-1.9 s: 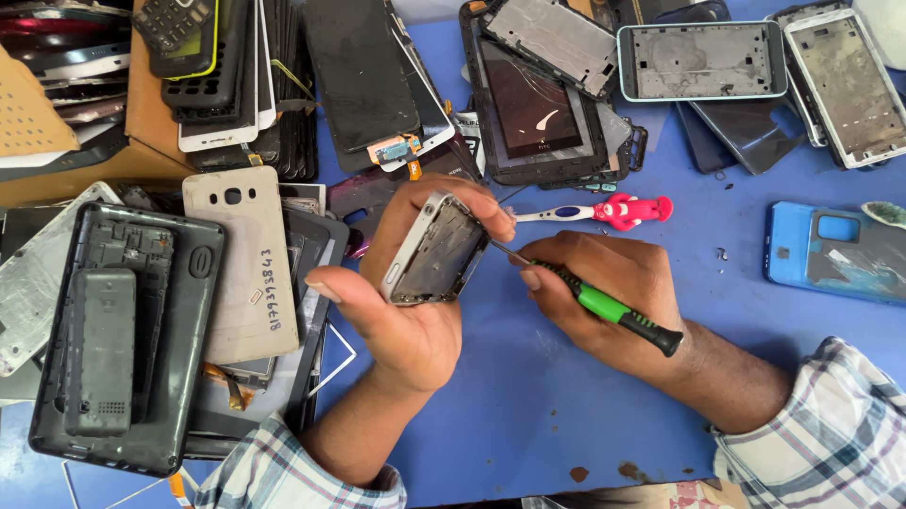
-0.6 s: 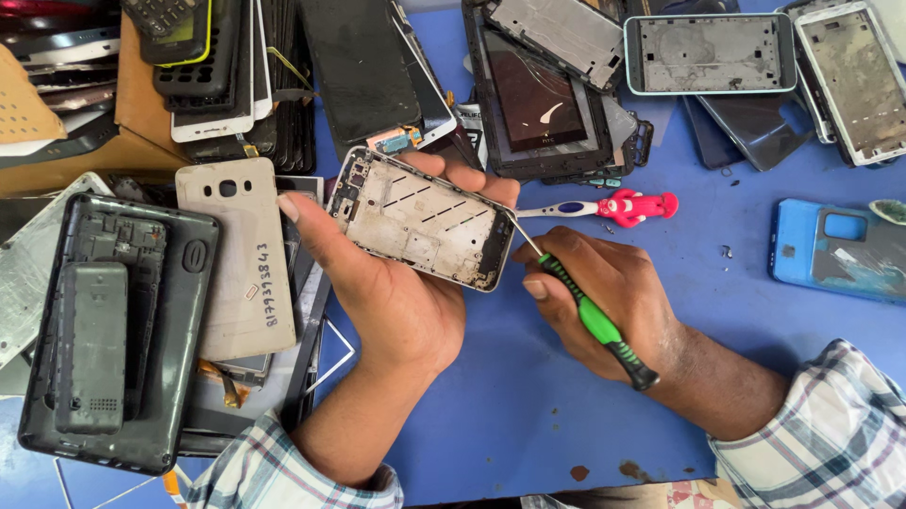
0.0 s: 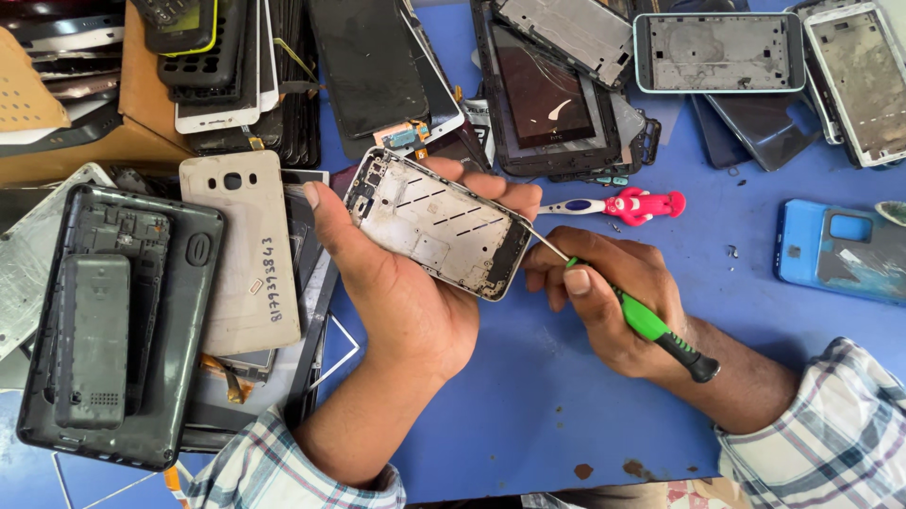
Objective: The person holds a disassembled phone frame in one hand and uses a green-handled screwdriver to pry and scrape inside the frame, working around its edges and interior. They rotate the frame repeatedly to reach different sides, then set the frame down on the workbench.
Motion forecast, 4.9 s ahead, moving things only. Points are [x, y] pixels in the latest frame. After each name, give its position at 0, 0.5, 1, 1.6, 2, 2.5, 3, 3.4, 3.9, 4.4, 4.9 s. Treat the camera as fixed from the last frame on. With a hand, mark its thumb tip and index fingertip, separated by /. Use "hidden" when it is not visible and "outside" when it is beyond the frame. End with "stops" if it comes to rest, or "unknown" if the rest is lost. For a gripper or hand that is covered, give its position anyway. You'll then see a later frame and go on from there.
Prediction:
disassembled silver phone frame: [436, 223] [427, 223] [432, 220] [438, 219] [438, 218] [436, 217] [435, 216] [433, 219] [435, 227] [456, 232] [467, 235]
green and black screwdriver: [630, 308] [623, 309] [621, 303] [612, 307] [616, 306] [614, 303] [615, 302] [619, 306] [634, 318] [639, 328] [617, 312]
left hand: [312, 193]/[456, 176] [279, 207]/[434, 171] [289, 217]/[448, 180] [298, 205]/[447, 169] [298, 196]/[450, 168] [295, 196]/[446, 168] [292, 191]/[447, 169] [290, 194]/[448, 174] [285, 207]/[467, 182] [295, 204]/[500, 180] [327, 191]/[502, 180]
right hand: [569, 276]/[542, 268] [569, 282]/[538, 257] [565, 261]/[543, 252] [553, 263]/[548, 250] [559, 261]/[546, 255] [555, 262]/[544, 249] [554, 264]/[543, 250] [555, 266]/[546, 254] [568, 277]/[559, 269] [570, 283]/[574, 274] [545, 290]/[558, 244]

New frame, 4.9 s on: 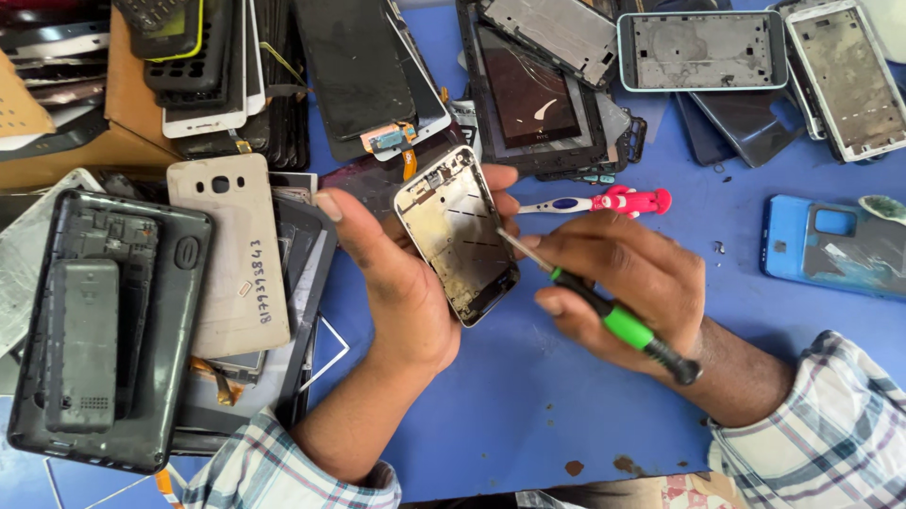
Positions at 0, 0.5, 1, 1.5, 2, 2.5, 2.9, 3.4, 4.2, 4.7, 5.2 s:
disassembled silver phone frame: [457, 235] [482, 232] [519, 257] [516, 253] [508, 247] [504, 260] [501, 287] [515, 311] [523, 318] [525, 332] [513, 346]
green and black screwdriver: [606, 310] [685, 242] [671, 195] [692, 150] [643, 125] [673, 144] [648, 202] [675, 167] [638, 230] [630, 243] [627, 245]
left hand: [316, 193]/[491, 180] [410, 163]/[503, 171] [485, 191]/[537, 194] [498, 170]/[545, 208] [505, 169]/[529, 197] [483, 183]/[512, 184] [496, 208]/[489, 218] [523, 236]/[496, 234] [545, 262]/[516, 241] [549, 286]/[518, 259] [540, 265]/[499, 244]
right hand: [535, 289]/[547, 243] [638, 185]/[612, 205] [614, 152]/[618, 133] [623, 138]/[645, 130] [596, 156]/[743, 21] [650, 156]/[730, 42] [633, 210]/[699, 129] [652, 173]/[730, 95] [613, 247]/[639, 158] [603, 259]/[624, 174] [601, 259]/[618, 177]

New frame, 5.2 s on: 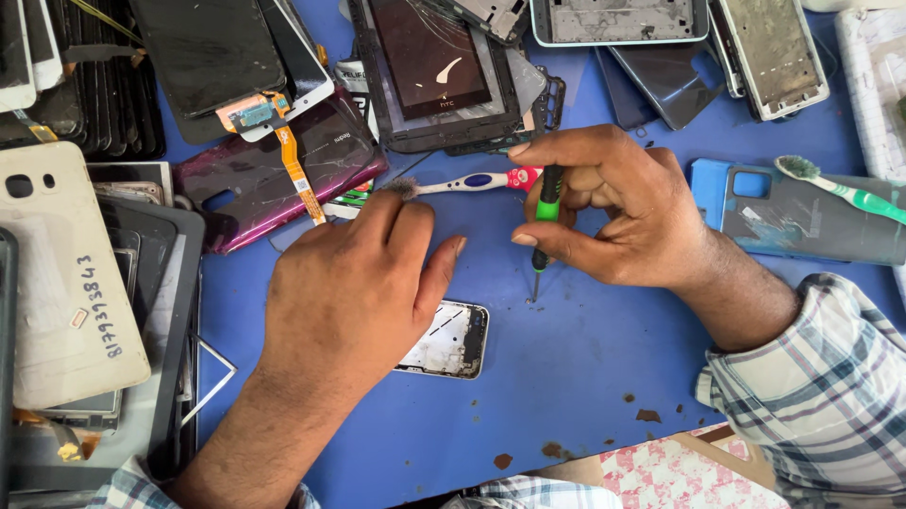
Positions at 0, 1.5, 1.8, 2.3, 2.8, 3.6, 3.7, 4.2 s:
green and black screwdriver: [546, 219] [554, 209] [552, 201] [556, 196] [554, 196] [564, 183] [568, 177] [579, 171]
left hand: [457, 247]/[410, 226] [463, 250]/[415, 235] [467, 251]/[418, 237] [467, 253]/[419, 234] [469, 254]/[420, 234] [464, 252]/[410, 253] stops
right hand: [522, 235]/[531, 144] [534, 216]/[550, 126] [533, 208]/[552, 122] [534, 197]/[562, 115] [535, 198]/[560, 115] [541, 178]/[579, 103] [542, 173]/[585, 98] [561, 167]/[608, 89]

